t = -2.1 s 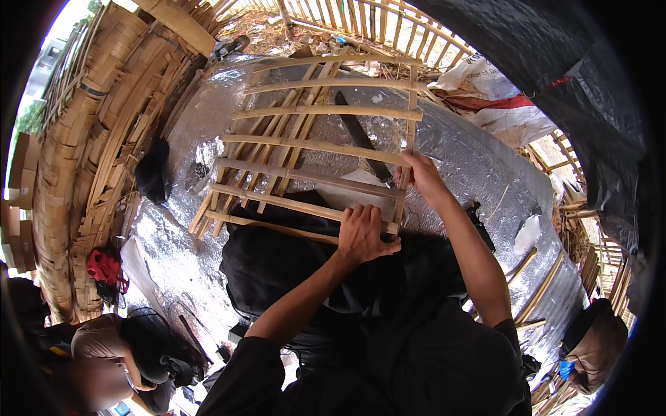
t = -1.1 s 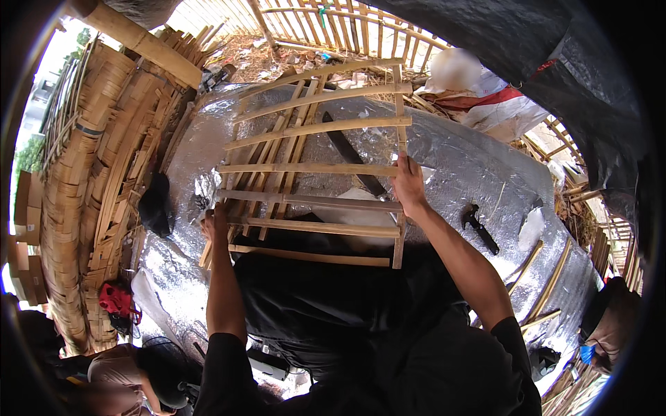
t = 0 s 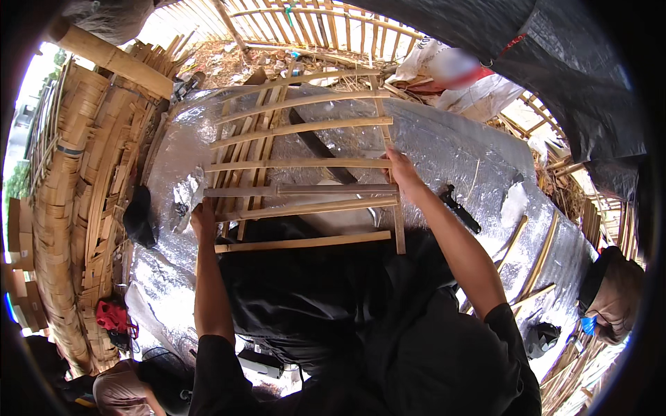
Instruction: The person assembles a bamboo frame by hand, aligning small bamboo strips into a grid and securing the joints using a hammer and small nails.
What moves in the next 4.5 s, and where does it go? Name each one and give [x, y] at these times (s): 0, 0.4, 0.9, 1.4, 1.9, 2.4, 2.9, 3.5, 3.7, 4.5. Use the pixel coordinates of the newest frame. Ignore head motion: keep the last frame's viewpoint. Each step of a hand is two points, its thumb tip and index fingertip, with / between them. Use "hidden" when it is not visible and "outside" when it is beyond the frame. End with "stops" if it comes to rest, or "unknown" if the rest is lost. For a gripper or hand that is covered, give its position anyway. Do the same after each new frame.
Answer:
left hand: [206, 198]/[210, 206] [227, 198]/[219, 197] [362, 219]/[358, 208] [362, 223]/[357, 215] [363, 223]/[363, 217] [359, 231]/[362, 225] [356, 234]/[361, 226] [358, 232]/[361, 228] [359, 232]/[360, 226] [375, 160]/[365, 127]
right hand: [389, 147]/[381, 161] [397, 172]/[397, 175] [396, 236]/[400, 236] [392, 237]/[396, 230] [391, 237]/[394, 233] [390, 237]/[394, 235] [387, 236]/[388, 238] [387, 226]/[388, 237] stops

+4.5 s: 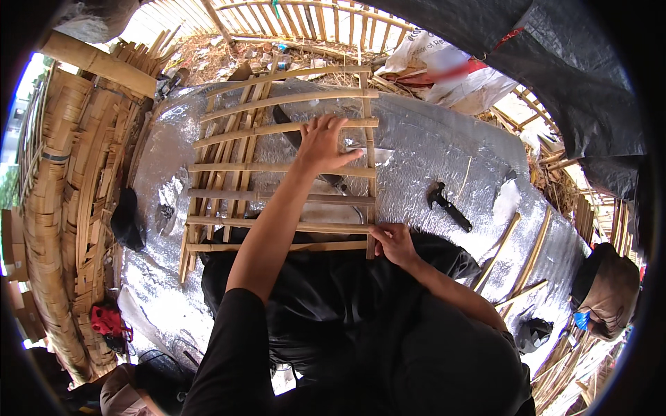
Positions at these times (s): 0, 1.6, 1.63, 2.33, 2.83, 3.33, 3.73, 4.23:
bamboo slat frame: [285, 167] [279, 160] [280, 160] [282, 115] [306, 108] [305, 127] [310, 139] [310, 141]
left hand: [360, 157]/[348, 123] [329, 203]/[322, 189] [321, 205]/[313, 191] [178, 202]/[187, 199] [204, 188]/[214, 194] [207, 188]/[218, 199] [212, 195]/[223, 205] [213, 196]/[222, 203]
right hand: [371, 228]/[371, 238] [372, 224]/[370, 233] [372, 223]/[370, 233] [411, 184]/[405, 189] [439, 162]/[431, 167] [438, 178]/[431, 183] [437, 180]/[429, 183] [429, 184]/[425, 181]

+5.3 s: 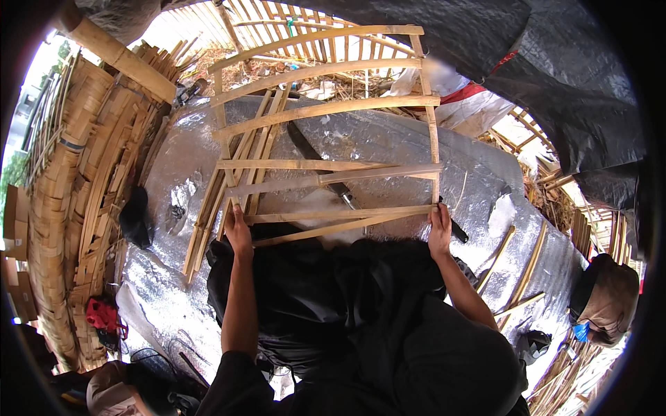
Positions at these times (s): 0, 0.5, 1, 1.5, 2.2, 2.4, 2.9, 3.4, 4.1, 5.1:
bamboo slat frame: [328, 161] [324, 167] [336, 136] [334, 162] [334, 160] [332, 160] [332, 152] [329, 139] [331, 131] [331, 137]
left hand: [235, 205]/[242, 212] [232, 223]/[240, 227] [229, 207]/[244, 195] [246, 234]/[252, 228] [243, 219]/[242, 220] [252, 187]/[242, 180] [314, 155]/[304, 157] [315, 150]/[291, 158] [312, 146]/[293, 140] [225, 189]/[242, 204]
right hand: [434, 210]/[434, 204] [433, 207]/[433, 204] [454, 185]/[450, 184] [449, 198]/[448, 194] [447, 187]/[446, 198] [448, 185]/[446, 198] [449, 181]/[446, 195] [448, 180]/[446, 193] [448, 182]/[446, 195] [447, 191]/[445, 199]

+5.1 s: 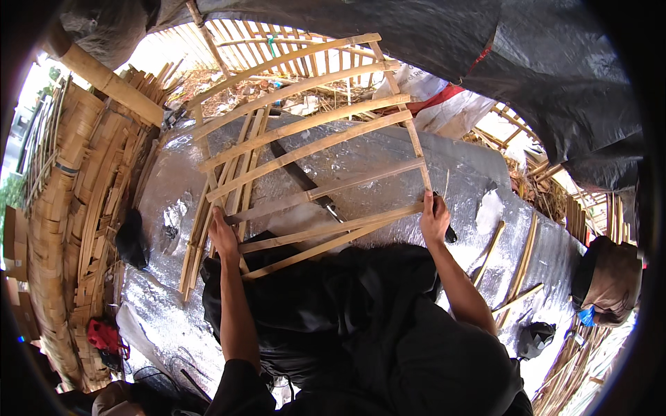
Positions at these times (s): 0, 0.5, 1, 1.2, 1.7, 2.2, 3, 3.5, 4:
bamboo slat frame: [310, 151] [315, 153] [314, 154] [318, 155] [317, 154] [325, 162] [323, 170] stops

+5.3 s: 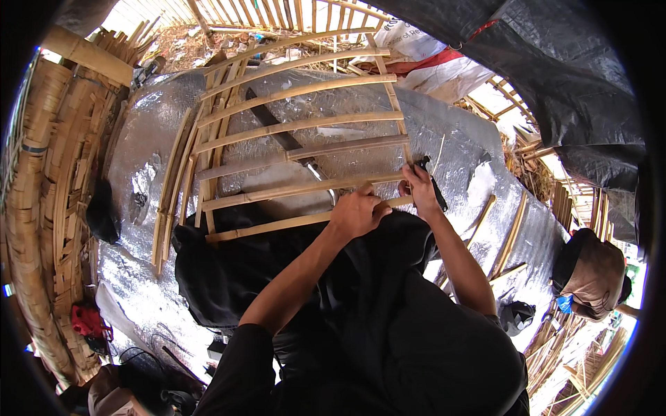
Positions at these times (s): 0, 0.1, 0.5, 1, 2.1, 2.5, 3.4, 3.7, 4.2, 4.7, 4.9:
bamboo slat frame: [299, 125] [296, 125] [293, 123] [291, 125] [291, 127] [291, 126] [327, 89] [328, 102] [314, 121] [305, 108] [299, 99]
left hand: [388, 212]/[382, 207] [387, 210]/[382, 207] [392, 213]/[387, 210] [389, 214]/[381, 209] [373, 156]/[374, 143] [201, 180]/[196, 186] [213, 166]/[222, 173] [220, 174]/[227, 183] [217, 196]/[224, 202] [202, 197]/[214, 205] [200, 198]/[214, 207]
right hand: [405, 166]/[403, 177] [405, 163]/[401, 173] [404, 165]/[400, 174] [401, 168]/[395, 179] [394, 178]/[392, 185] [397, 175]/[393, 183] [455, 154]/[446, 167] [451, 159]/[440, 169] [429, 163]/[422, 170] [443, 162]/[436, 171] [442, 156]/[437, 167]

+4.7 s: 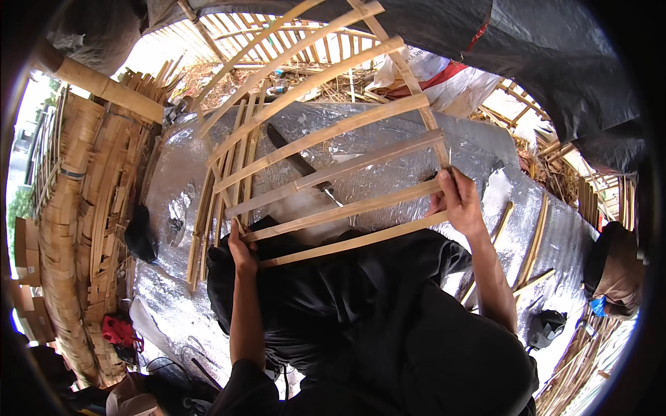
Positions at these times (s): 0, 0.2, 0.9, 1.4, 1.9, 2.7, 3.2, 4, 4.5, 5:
bamboo slat frame: [315, 138] [308, 131] [315, 147] [310, 151] stops
left hand: [233, 221]/[245, 228] [231, 222]/[244, 230] [269, 200]/[253, 199] [395, 222]/[387, 219] [397, 221]/[392, 219] [399, 222]/[392, 220] [399, 219]/[390, 222] [407, 222]/[410, 222] stops
right hand: [443, 173]/[439, 183] [437, 166]/[436, 179] [411, 175]/[407, 182] [415, 181]/[413, 190] [409, 185]/[417, 196] [402, 194]/[414, 202] [400, 194]/[411, 202] [399, 198]/[410, 203] [403, 198]/[409, 204] [410, 217]/[410, 213]

